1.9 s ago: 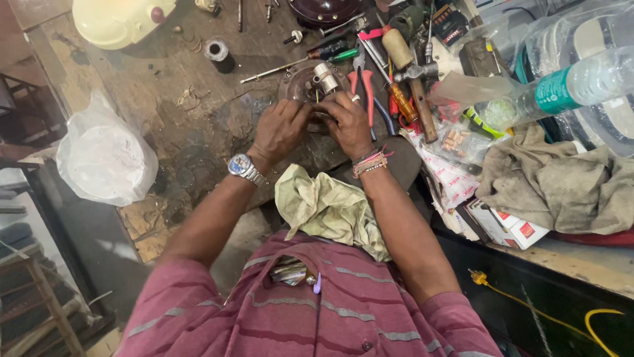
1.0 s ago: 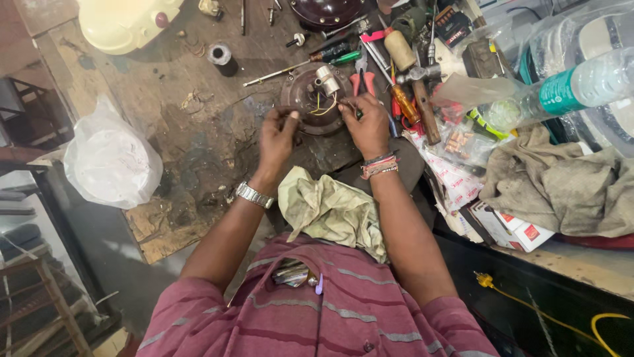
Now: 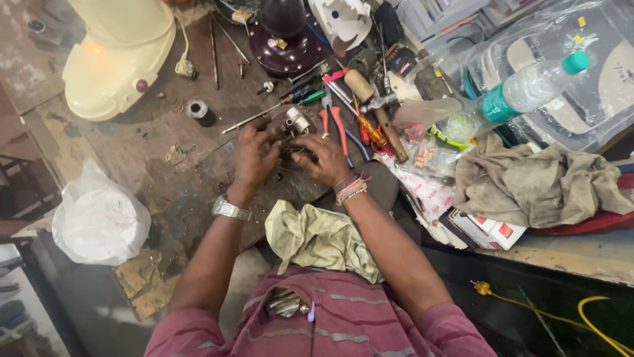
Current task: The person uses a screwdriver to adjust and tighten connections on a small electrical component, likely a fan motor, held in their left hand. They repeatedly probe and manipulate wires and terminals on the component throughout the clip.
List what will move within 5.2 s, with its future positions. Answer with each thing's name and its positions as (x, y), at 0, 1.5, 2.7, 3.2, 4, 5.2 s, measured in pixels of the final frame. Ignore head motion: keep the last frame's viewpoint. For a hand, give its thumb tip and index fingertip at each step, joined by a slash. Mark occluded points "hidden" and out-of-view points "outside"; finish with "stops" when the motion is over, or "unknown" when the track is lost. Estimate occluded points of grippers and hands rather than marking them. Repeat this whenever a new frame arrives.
left hand: (278, 145)/(274, 138) (280, 146)/(288, 154) (288, 157)/(282, 148) (284, 138)/(291, 148) (287, 137)/(287, 144) (285, 153)/(285, 141)

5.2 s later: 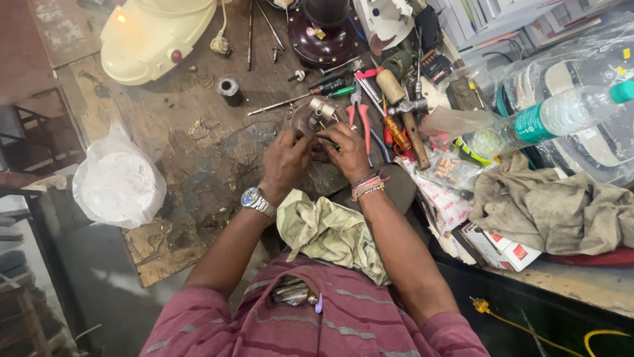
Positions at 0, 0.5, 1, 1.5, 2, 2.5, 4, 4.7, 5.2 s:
small green-handled screwdriver: hidden (331, 144) (329, 143) (333, 141) (331, 141) (335, 137) (330, 131) (360, 132) (340, 136)
left hand: (310, 147)/(311, 135) (312, 146)/(308, 130) (314, 138)/(310, 128) (305, 132)/(307, 126) (312, 135)/(314, 129) (312, 133)/(309, 124) (306, 130)/(316, 99) (317, 136)/(307, 98) (316, 115)/(300, 93)
right hand: (322, 142)/(320, 131) (320, 141)/(320, 132) (320, 142)/(318, 133) (322, 136)/(322, 130) (323, 137)/(322, 129) (321, 135)/(322, 129) (320, 128)/(324, 124) (352, 135)/(360, 115) (336, 142)/(344, 125)

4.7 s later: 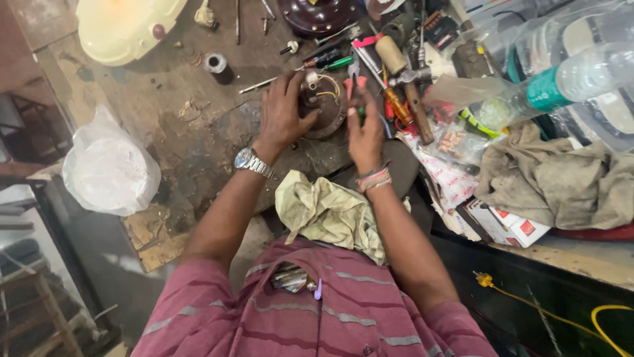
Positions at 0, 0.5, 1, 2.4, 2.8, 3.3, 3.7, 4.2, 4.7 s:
small green-handled screwdriver: (361, 107) (339, 112) (334, 102) (326, 98) (348, 109) (331, 108) (325, 110) (338, 102) (345, 113)
left hand: (315, 113)/(302, 71) (313, 90)/(295, 66) (311, 90)/(294, 69) (309, 90)/(293, 69) (311, 99)/(302, 70) (310, 105)/(305, 72) (309, 105)/(309, 73) (314, 101)/(302, 75) (314, 91)/(296, 70)
right hand: (353, 110)/(361, 88) (335, 119)/(343, 100) (335, 108)/(338, 99) (333, 109)/(333, 97) (338, 104)/(347, 95) (324, 104)/(325, 91) (327, 106)/(321, 92) (331, 104)/(343, 83) (358, 102)/(358, 99)

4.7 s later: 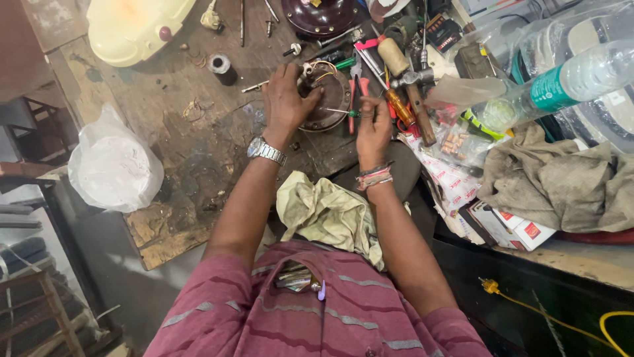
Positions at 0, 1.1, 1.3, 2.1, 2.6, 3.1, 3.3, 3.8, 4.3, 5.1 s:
small green-handled screwdriver: (350, 113) (338, 103) (336, 103) (337, 112) (335, 112) (330, 107) (334, 116) (334, 118) (333, 117) (350, 113)
right hand: (362, 102)/(363, 99) (343, 109)/(349, 105) (344, 104)/(350, 97) (332, 112)/(344, 103) (332, 112)/(339, 108) (333, 110)/(338, 109) (327, 115)/(340, 105) (327, 117)/(338, 109) (325, 117)/(333, 111) (341, 115)/(347, 108)

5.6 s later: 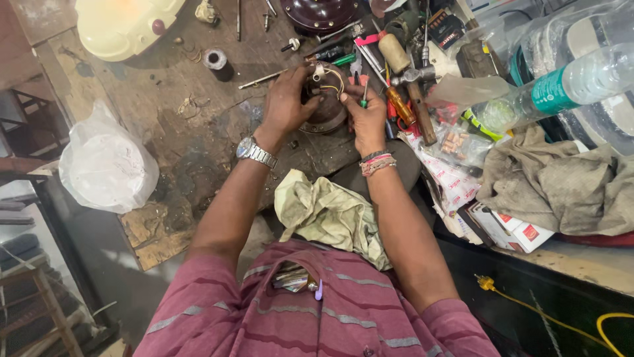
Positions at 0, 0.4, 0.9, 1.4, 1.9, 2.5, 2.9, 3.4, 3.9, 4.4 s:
small green-handled screwdriver: (364, 100) (358, 98) (351, 103) (353, 102) (352, 102) (353, 99) (354, 92) stops
left hand: (319, 100)/(311, 68) (324, 111)/(310, 63) (329, 105)/(327, 97) (329, 107)/(327, 102) (318, 107)/(318, 107) (314, 108)/(304, 74) (310, 99)/(307, 62) (321, 102)/(317, 65) (322, 84)/(319, 63) (310, 98)/(315, 68)
right hand: (343, 97)/(347, 90) (336, 99)/(346, 92) (335, 101)/(335, 91) (333, 101)/(335, 92) (333, 106)/(334, 99) (332, 103)/(333, 98) (332, 93)/(335, 87) stops

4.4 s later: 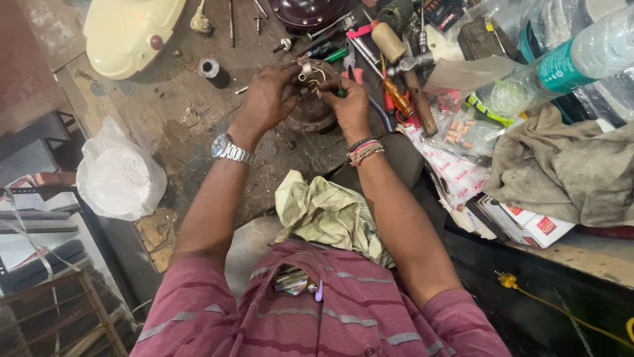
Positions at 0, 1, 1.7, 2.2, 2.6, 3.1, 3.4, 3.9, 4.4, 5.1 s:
small green-handled screwdriver: (341, 89) (339, 89) (333, 92) (348, 91) (333, 109) (329, 106) (328, 106) (325, 106) (324, 105) (324, 101)
left hand: (296, 99)/(298, 67) (298, 97)/(300, 67) (297, 100)/(302, 70) (300, 96)/(298, 63) (308, 95)/(301, 65) (308, 96)/(302, 68) (307, 97)/(301, 68) (306, 96)/(300, 68) (306, 99)/(299, 69) (303, 92)/(287, 61)
right hand: (322, 94)/(322, 87) (320, 91)/(320, 84) (318, 94)/(316, 87) (334, 94)/(339, 75) (330, 114)/(332, 105) (326, 110)/(329, 102) (326, 110)/(328, 102) (324, 110)/(325, 102) (324, 109)/(326, 105) (330, 100)/(338, 86)

